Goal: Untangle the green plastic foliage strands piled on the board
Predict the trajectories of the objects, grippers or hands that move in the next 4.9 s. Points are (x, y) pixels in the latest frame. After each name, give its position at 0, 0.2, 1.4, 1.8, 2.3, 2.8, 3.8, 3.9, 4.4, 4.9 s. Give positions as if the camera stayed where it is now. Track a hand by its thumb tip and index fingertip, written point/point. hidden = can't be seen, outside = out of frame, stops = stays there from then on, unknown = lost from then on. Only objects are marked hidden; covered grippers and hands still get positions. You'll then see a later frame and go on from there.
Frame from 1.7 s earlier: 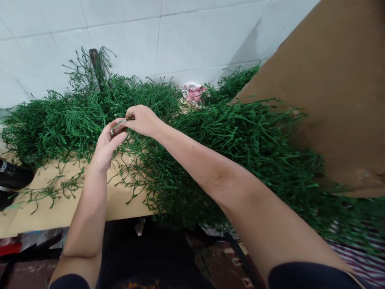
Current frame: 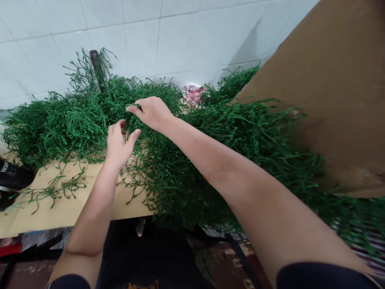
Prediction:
green plastic sprig: (138, 108) (133, 110) (145, 101) (166, 89) (160, 66) hidden hidden hidden hidden hidden
green plastic sprig: hidden hidden hidden hidden (138, 129) (129, 128) (126, 142) (128, 145) (130, 139) (183, 154)
left hand: (138, 132)/(132, 130) (136, 132)/(135, 146) (142, 122)/(141, 137) (170, 163)/(164, 159) (147, 125)/(146, 127) (129, 121)/(137, 128) (128, 132)/(127, 145) (130, 133)/(128, 144) (131, 131)/(132, 148) (203, 165)/(192, 162)
right hand: (124, 108)/(138, 117) (123, 110)/(135, 118) (126, 100)/(141, 111) (152, 87)/(161, 104) (144, 44)/(146, 93) (139, 105)/(152, 95) (124, 126)/(137, 132) (126, 125)/(139, 132) (124, 130)/(138, 133) (141, 111)/(148, 120)

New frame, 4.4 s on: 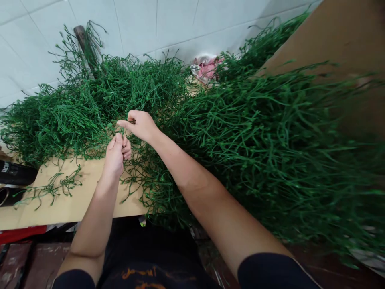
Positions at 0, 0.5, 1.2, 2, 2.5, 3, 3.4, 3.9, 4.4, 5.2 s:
green plastic sprig: (121, 133) (179, 149) (222, 191) (222, 191) (222, 191) (222, 191) (222, 191) (222, 191) (222, 191) hidden
green plastic sprig: hidden hidden (128, 121) (198, 134) hidden hidden hidden hidden hidden hidden
green plastic sprig: hidden hidden (118, 101) (127, 104) (130, 92) (133, 90) (132, 88) (125, 116) (121, 129) (114, 140)
left hand: (119, 126)/(123, 144) (198, 167)/(187, 161) (133, 122)/(135, 126) (190, 165)/(193, 163) (142, 116)/(141, 117) (159, 149)/(157, 138) (167, 153)/(169, 144) (125, 132)/(127, 136) (119, 131)/(122, 133) (110, 144)/(112, 153)
right hand: (115, 124)/(131, 126) (132, 99)/(141, 110) (125, 101)/(137, 109) (138, 94)/(143, 104) (136, 89)/(143, 99) (143, 85)/(143, 98) (141, 88)/(144, 98) (124, 112)/(134, 115) (122, 137)/(127, 134) (117, 137)/(122, 145)

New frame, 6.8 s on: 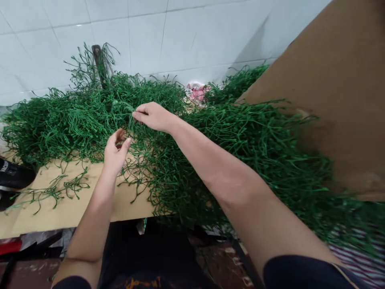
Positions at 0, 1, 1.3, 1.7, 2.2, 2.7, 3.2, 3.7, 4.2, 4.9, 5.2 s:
green plastic sprig: (123, 108) (121, 121) (122, 117) (115, 117) (121, 119) (128, 117) (141, 115) (140, 95) (129, 107) (125, 112) (125, 111)
green plastic sprig: hidden hidden hidden hidden hidden (131, 143) (140, 155) (192, 198) hidden hidden hidden
left hand: (131, 139)/(126, 133) (134, 142)/(135, 152) (134, 140)/(135, 151) (134, 138)/(134, 141) (133, 127)/(135, 138) (139, 140)/(131, 149) (140, 169)/(136, 178) (183, 186)/(175, 185) (139, 142)/(139, 140) (143, 177)/(144, 174) (131, 197)/(133, 188)
right hand: (131, 116)/(140, 125) (132, 122)/(138, 129) (130, 117)/(133, 124) (128, 121)/(131, 122) (126, 121)/(133, 127) (138, 115)/(142, 120) (150, 100)/(154, 107) (145, 95)/(151, 101) (139, 106)/(142, 117) (133, 114)/(139, 123) (132, 111)/(136, 124)

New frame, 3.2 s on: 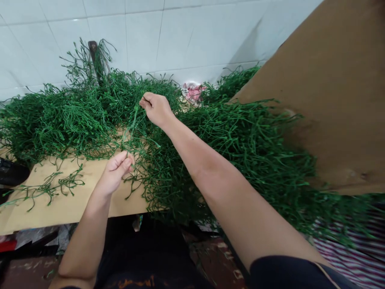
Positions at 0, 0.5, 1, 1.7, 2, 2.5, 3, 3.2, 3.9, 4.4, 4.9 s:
green plastic sprig: (136, 112) (135, 93) (124, 104) (120, 109) (119, 107) (115, 114) (118, 117) (112, 109) (131, 109) (122, 124) (119, 119)
green plastic sprig: (134, 151) (184, 193) hidden hidden hidden hidden hidden hidden hidden hidden hidden
left hand: (133, 164)/(129, 174) (175, 182)/(168, 181) (133, 139)/(133, 137) (137, 173)/(138, 170) (125, 193)/(127, 184) (127, 138)/(126, 152) (128, 144)/(124, 159) (111, 134)/(114, 150) (171, 174)/(168, 171) (135, 125)/(132, 128) (131, 127)/(132, 137)
right hand: (145, 98)/(149, 104) (140, 92)/(146, 99) (133, 103)/(136, 114) (127, 111)/(133, 120) (126, 107)/(130, 121) (122, 123)/(126, 130) (122, 114)/(126, 123) (121, 115)/(130, 126) (144, 96)/(153, 109) (128, 112)/(140, 122) (129, 114)/(138, 125)

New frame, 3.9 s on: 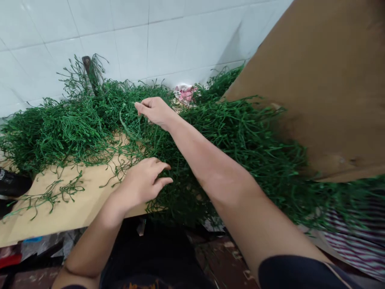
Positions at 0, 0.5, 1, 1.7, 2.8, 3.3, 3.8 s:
green plastic sprig: (125, 116) (117, 131) (114, 126) (129, 97) (140, 97) (120, 106) (136, 99)
left hand: (165, 175)/(163, 172) (129, 130)/(127, 133) (126, 133)/(128, 142) (155, 160)/(156, 156) (160, 167)/(153, 161) (144, 134)/(142, 136) (145, 148)/(145, 159)
right hand: (136, 104)/(145, 115) (122, 120)/(134, 127) (123, 121)/(132, 130) (136, 92)/(145, 107) (149, 85)/(152, 103) (130, 103)/(135, 114) (143, 97)/(147, 106)

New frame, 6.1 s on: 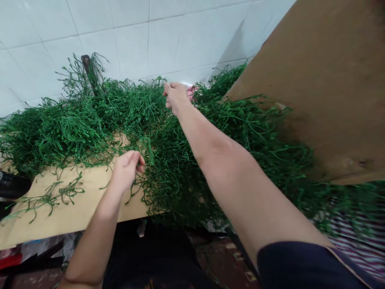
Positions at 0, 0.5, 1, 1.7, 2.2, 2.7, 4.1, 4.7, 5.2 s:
green plastic sprig: hidden (128, 126) (121, 107) (1, 159) (100, 83) (91, 127) (153, 82) (51, 149) hidden
green plastic sprig: (144, 151) (132, 149) (121, 152) (117, 160) (113, 165) (117, 158) (150, 178) (129, 177) (131, 187)
left hand: (143, 151)/(143, 166) (132, 140)/(133, 153) (118, 144)/(122, 154) (130, 161)/(128, 162) (113, 155)/(115, 163) (119, 151)/(124, 154) (146, 169)/(141, 177) (134, 164)/(129, 174) (126, 164)/(127, 165)

